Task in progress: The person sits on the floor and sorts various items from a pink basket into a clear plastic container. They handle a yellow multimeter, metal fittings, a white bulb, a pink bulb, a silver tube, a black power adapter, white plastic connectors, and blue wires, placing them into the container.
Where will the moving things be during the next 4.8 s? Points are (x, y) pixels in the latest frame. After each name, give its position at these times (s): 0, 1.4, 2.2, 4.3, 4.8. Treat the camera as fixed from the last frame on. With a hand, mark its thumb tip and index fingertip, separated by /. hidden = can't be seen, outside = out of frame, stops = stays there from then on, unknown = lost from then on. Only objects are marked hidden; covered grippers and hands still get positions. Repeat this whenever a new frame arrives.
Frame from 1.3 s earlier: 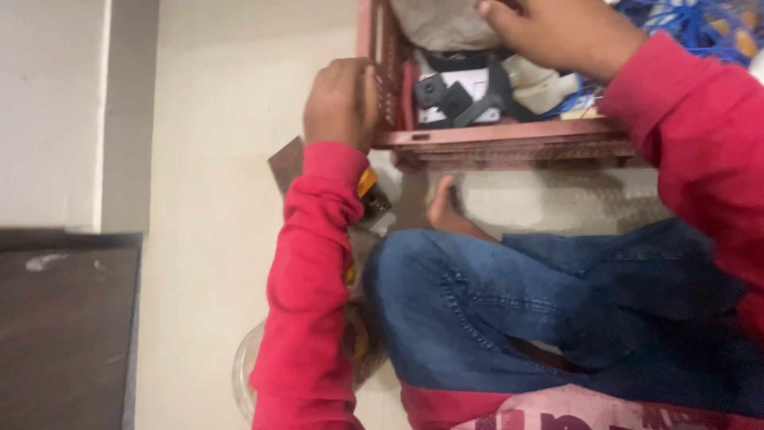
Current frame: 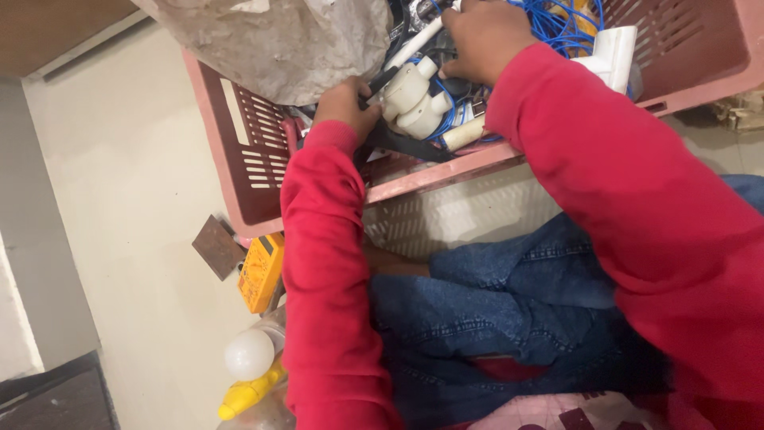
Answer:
black power adapter with cord: hidden (375, 40) (228, 54) (284, 60) (278, 66)
left hand: (380, 107)/(366, 93) (411, 63)/(346, 9) (211, 67)/(223, 37) (278, 50)/(233, 25) (269, 54)/(234, 27)
right hand: (446, 73)/(454, 29) outside/(436, 8) outside/(436, 0) unknown

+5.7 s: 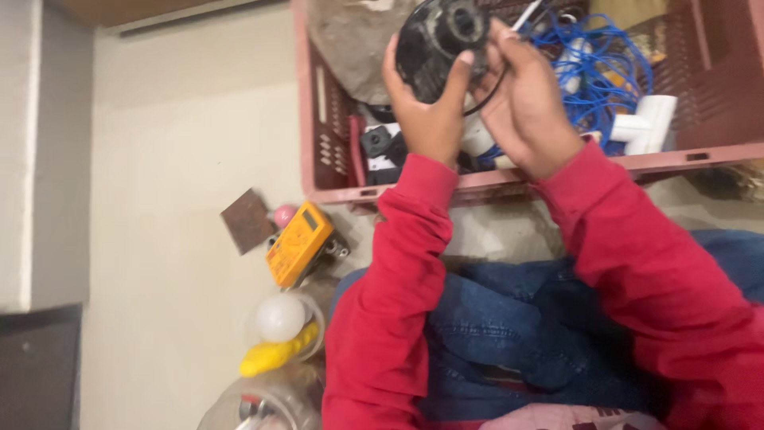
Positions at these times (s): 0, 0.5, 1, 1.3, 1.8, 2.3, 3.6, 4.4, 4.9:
black power adapter with cord: (439, 48) (217, 178) (155, 334) (210, 327) (256, 305) stops
bunch of white plastic connectors: (475, 134) (475, 134) (475, 134) (475, 134) (475, 134) (475, 134) (475, 134) (492, 137) (494, 136)
left hand: (467, 55)/(401, 28) (243, 187)/(179, 166) (183, 333)/(133, 324) (229, 336)/(199, 316) (269, 313)/(236, 294) (170, 294)/(173, 292) (469, 108)/(469, 89) (481, 135)/(475, 92) (487, 164)/(483, 101)
right hand: (506, 35)/(477, 19) (270, 156)/(244, 135) (221, 286)/(217, 285) (248, 256)/(255, 272) (253, 253)/(268, 253) (252, 246)/(252, 247) (508, 108)/(502, 60) (493, 129)/(488, 87) (502, 152)/(495, 110)

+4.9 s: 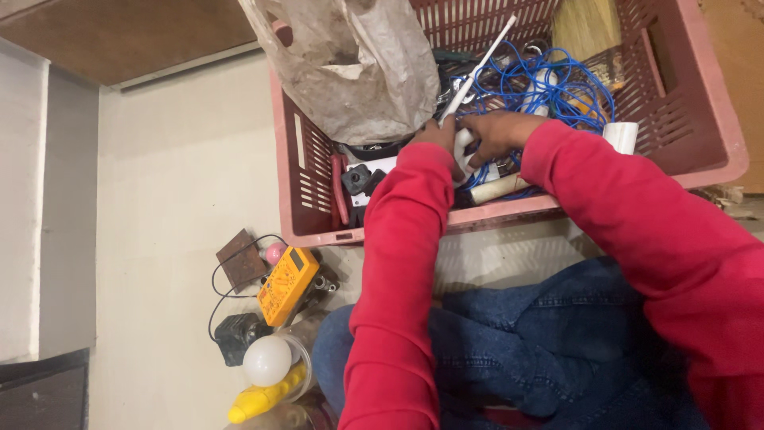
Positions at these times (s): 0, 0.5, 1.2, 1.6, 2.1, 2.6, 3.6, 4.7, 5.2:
bunch of white plastic connectors: (463, 153) (469, 152) (468, 138) (458, 103) (458, 105) (389, 149) (212, 300) (248, 277) (248, 277)
left hand: (459, 181)/(451, 120) (455, 145)/(458, 114) (467, 163)/(450, 109) (442, 85)/(448, 96) (442, 88)/(445, 87) (378, 126)/(381, 113) (202, 286)/(214, 277) (226, 287)/(214, 276) (224, 286)/(199, 282)
right hand: (473, 169)/(463, 127) (475, 179)/(465, 124) (457, 122)/(452, 107) (468, 61)/(451, 78) (454, 80)/(440, 86) (381, 138)/(369, 141) (182, 308)/(206, 306) (249, 283)/(235, 255) (246, 283)/(234, 255)

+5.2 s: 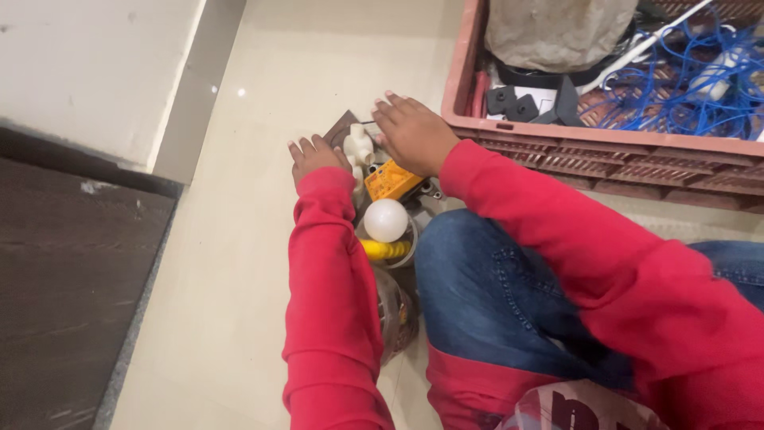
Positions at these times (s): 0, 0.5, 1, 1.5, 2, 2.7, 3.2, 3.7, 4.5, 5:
tangled blue wire bundle: (692, 81) (692, 81) (692, 81) (692, 81) (684, 79) (754, 0) outside outside (705, 9) (748, 8)
left hand: (337, 151)/(315, 141) (486, 41)/outside (608, 47)/(592, 21) (592, 72)/(576, 61) (618, 73)/(597, 62) (664, 110)/outside (676, 38)/outside outside (678, 13)/outside (742, 41)/outside
right hand: (380, 139)/(378, 111) (572, 51)/(564, 17) outside (696, 99)/(721, 34) (696, 101)/(726, 52) (745, 22)/outside (734, 24)/(754, 4) unknown

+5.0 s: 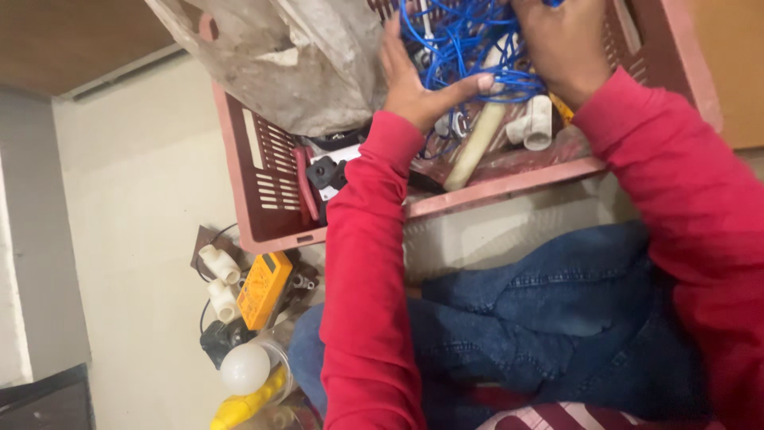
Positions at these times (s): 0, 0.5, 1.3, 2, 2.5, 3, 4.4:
tangled blue wire bundle: (468, 50) (483, 52) (441, 57) (430, 67) (425, 73) (437, 47) (144, 341)
left hand: (478, 84)/(399, 13) (485, 82)/(389, 13) (450, 85)/(432, 54) (408, 52)/(395, 34) (349, 32)/(385, 9) (364, 15)/outside (76, 371)/(127, 323)
right hand: outside/(514, 7) outside/(554, 7) (501, 11)/(518, 29) (467, 22)/(472, 34) (437, 44)/(420, 37) (450, 4)/(409, 21) (130, 393)/(132, 367)

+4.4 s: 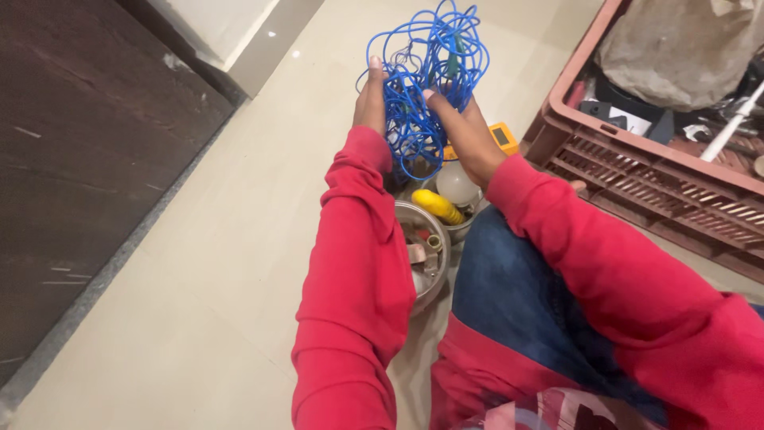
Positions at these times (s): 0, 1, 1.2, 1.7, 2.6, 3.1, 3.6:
tangled blue wire bundle: (424, 86) (460, 99) stops
white toothbrush: (731, 125) (731, 125) (731, 125) (731, 125) (731, 125) (731, 125) (717, 108)
left hand: (373, 60)/(392, 72) (400, 116)/(373, 89) (400, 119)/(369, 86) (473, 44)/(444, 13) outside (753, 107)/outside (696, 153)/(680, 151)
right hand: (429, 97)/(425, 89) (451, 121)/(457, 87) (457, 113)/(457, 83) (608, 34)/(619, 13) outside outside outside

